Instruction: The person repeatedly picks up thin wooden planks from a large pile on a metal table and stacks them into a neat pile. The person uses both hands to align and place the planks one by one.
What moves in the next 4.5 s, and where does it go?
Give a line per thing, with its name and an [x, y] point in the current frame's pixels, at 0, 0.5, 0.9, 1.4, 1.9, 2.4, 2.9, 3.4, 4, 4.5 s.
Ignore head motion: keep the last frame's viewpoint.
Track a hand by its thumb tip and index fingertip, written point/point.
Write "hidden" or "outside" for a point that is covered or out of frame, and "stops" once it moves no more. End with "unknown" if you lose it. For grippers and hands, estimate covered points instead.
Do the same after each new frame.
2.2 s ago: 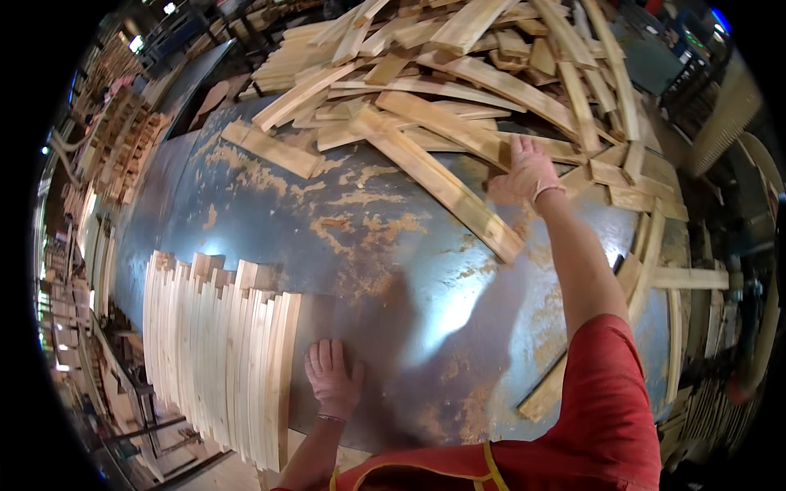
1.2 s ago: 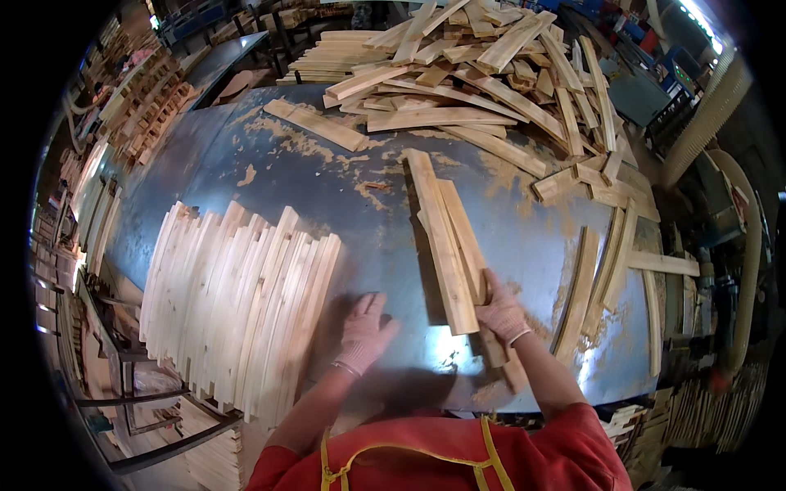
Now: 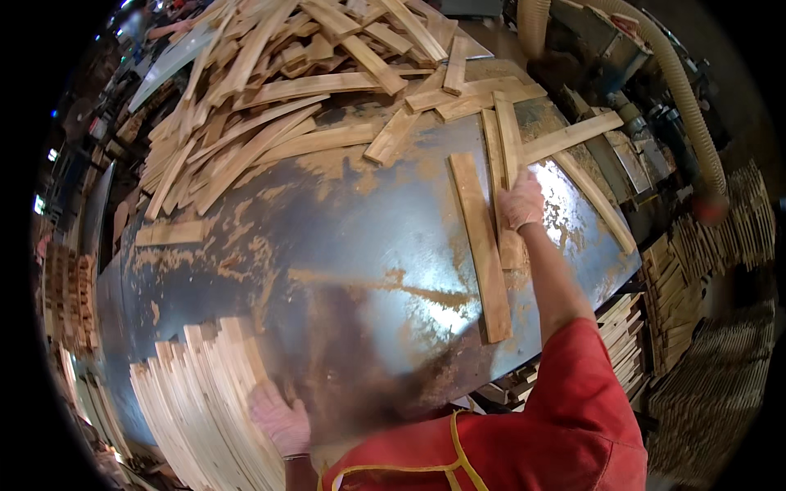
pair of wooden planks: [249, 387] [268, 366] [268, 366] hidden hidden hidden hidden hidden hidden hidden
pair of pale wooden planks: [506, 172] [499, 180] [351, 237] [313, 253] [313, 251] [314, 246] [317, 240] [320, 334] [270, 399] [261, 365]
narrow wooden plank: [456, 64] [456, 64] [456, 64] [456, 61] [461, 85] [472, 91] [447, 125] [379, 272] [289, 373] hidden
flat wooden plank: [403, 123] [403, 123] [403, 123] [403, 123] [403, 123] [439, 156] [440, 200] [377, 349] [299, 408] hidden
light wooden plank: [464, 92] [464, 92] [464, 92] [463, 98] [481, 133] [489, 134] stops
wide wooden plank: [491, 102] [491, 102] [491, 102] [491, 102] [515, 124] stops
left hand: [302, 403]/[268, 381] [452, 291]/[434, 256] [372, 279]/[358, 271] [320, 317]/[291, 305] [320, 318]/[292, 307] [318, 319]/[293, 307] [320, 303]/[295, 296] [341, 365]/[320, 359] [301, 404]/[267, 387] [437, 315]/[422, 282]
right hand: [495, 197]/[515, 173] [493, 212]/[512, 183] [455, 186]/[455, 169] [417, 101]/[423, 92] [446, 137]/[451, 132] [429, 121]/[447, 122] [439, 157]/[450, 127] [380, 322]/[378, 286] [361, 379]/[361, 360] [454, 257]/[473, 233]

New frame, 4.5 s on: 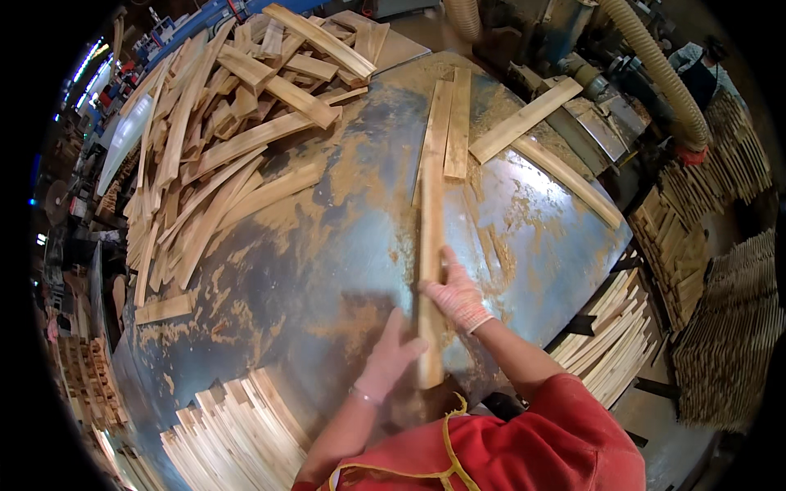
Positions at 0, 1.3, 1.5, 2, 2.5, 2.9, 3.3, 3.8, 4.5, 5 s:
long wooden plank: [431, 270] [379, 191] [381, 192] [357, 245] [331, 363] [281, 467] [289, 483] [288, 472] hidden hidden
light wooden plank: [435, 137] [385, 156] [391, 159] [362, 203] [323, 329] [253, 444] [261, 454] [264, 447] hidden hidden
wide wooden plank: [458, 124] [403, 190] [404, 190] [372, 243] [347, 347] [288, 457] [298, 473] [301, 471] hidden hidden
pale wooden plank: [526, 120] [519, 121] [512, 123] [551, 142] [477, 220] [335, 382] [307, 438] [305, 402] stops
thin wooden plank: [570, 179] [570, 179] [570, 179] [541, 161] [481, 234] [335, 391] [296, 435] [313, 395] [315, 402] [315, 402]
whitish wooden plank: hidden hidden hidden hidden [516, 129] [516, 129] [516, 129] [516, 129] [516, 129] [347, 275]
left hand: [417, 346]/[397, 314] [392, 232]/[401, 224] [387, 237]/[396, 233] [361, 319]/[369, 300] [369, 423]/[368, 407] outside/[329, 480] outside/[325, 487] outside/[333, 473] [363, 465]/[341, 460] [365, 469]/[343, 463]
right hand: [421, 285]/[440, 251] [500, 126]/[516, 130] [510, 124]/[514, 124] [568, 199]/[575, 169] [477, 239]/[478, 216] [344, 420]/[342, 384] [308, 475]/[296, 442] [336, 446]/[340, 433] [306, 146]/[318, 131] [352, 285]/[347, 265]

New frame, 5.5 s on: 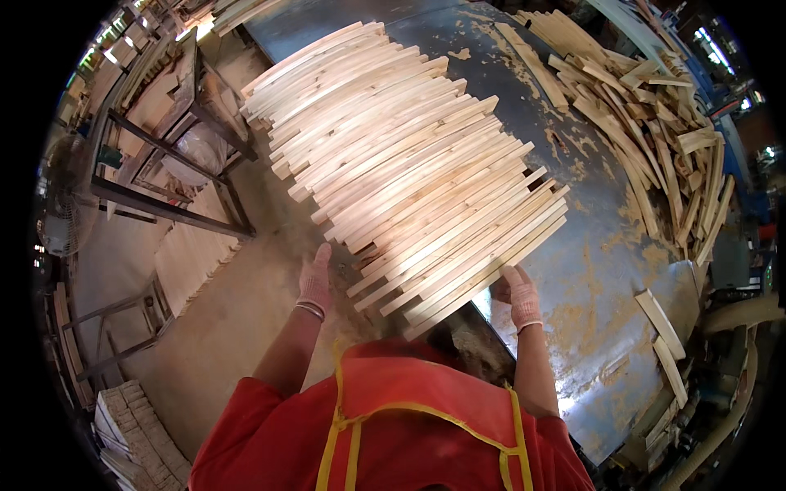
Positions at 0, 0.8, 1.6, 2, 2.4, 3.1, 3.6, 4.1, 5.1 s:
whitish wooden plank: [489, 277] [521, 288] [521, 288] [521, 288] [521, 288] hidden hidden hidden hidden
tan wooden plank: [442, 209] [460, 231] outside [510, 451] hidden hidden hidden hidden hidden
bundle of wooden planks: [464, 245] [464, 245] [464, 245] [464, 245] [464, 245] [551, 216] [507, 258] [458, 241] [495, 206]
left hand: [330, 246]/[325, 245] [398, 323]/[403, 297] [405, 258]/[408, 236] [400, 282]/[406, 259] [432, 262]/[428, 236] [549, 212]/[518, 172] [472, 240]/[481, 188] [402, 228]/[418, 208] [456, 234]/[460, 241]
right hand: [507, 265]/[500, 269] [559, 264]/[578, 248] [505, 479]/[503, 476] [518, 460]/[508, 454] [565, 389]/[577, 384] [586, 223]/[588, 215] [556, 276]/[572, 258] [482, 288]/[499, 266] [491, 226]/[496, 235]

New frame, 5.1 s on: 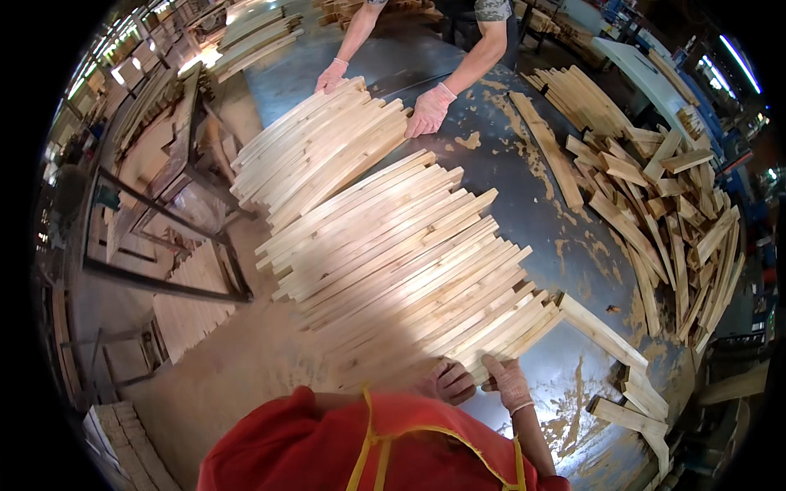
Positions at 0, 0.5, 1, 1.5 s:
bundle of wooden planks: [491, 338] [403, 233] [378, 192] [379, 192]
broad tan wooden plank: [549, 147] [549, 147] [549, 147] [522, 192]
left hand: [447, 374]/[451, 379] [375, 288]/[391, 260] [364, 220]/[371, 190] [365, 218]/[371, 189]
right hand: [486, 357]/[490, 358] [396, 255]/[397, 245] [534, 193]/[554, 183] [509, 233]/[496, 228]

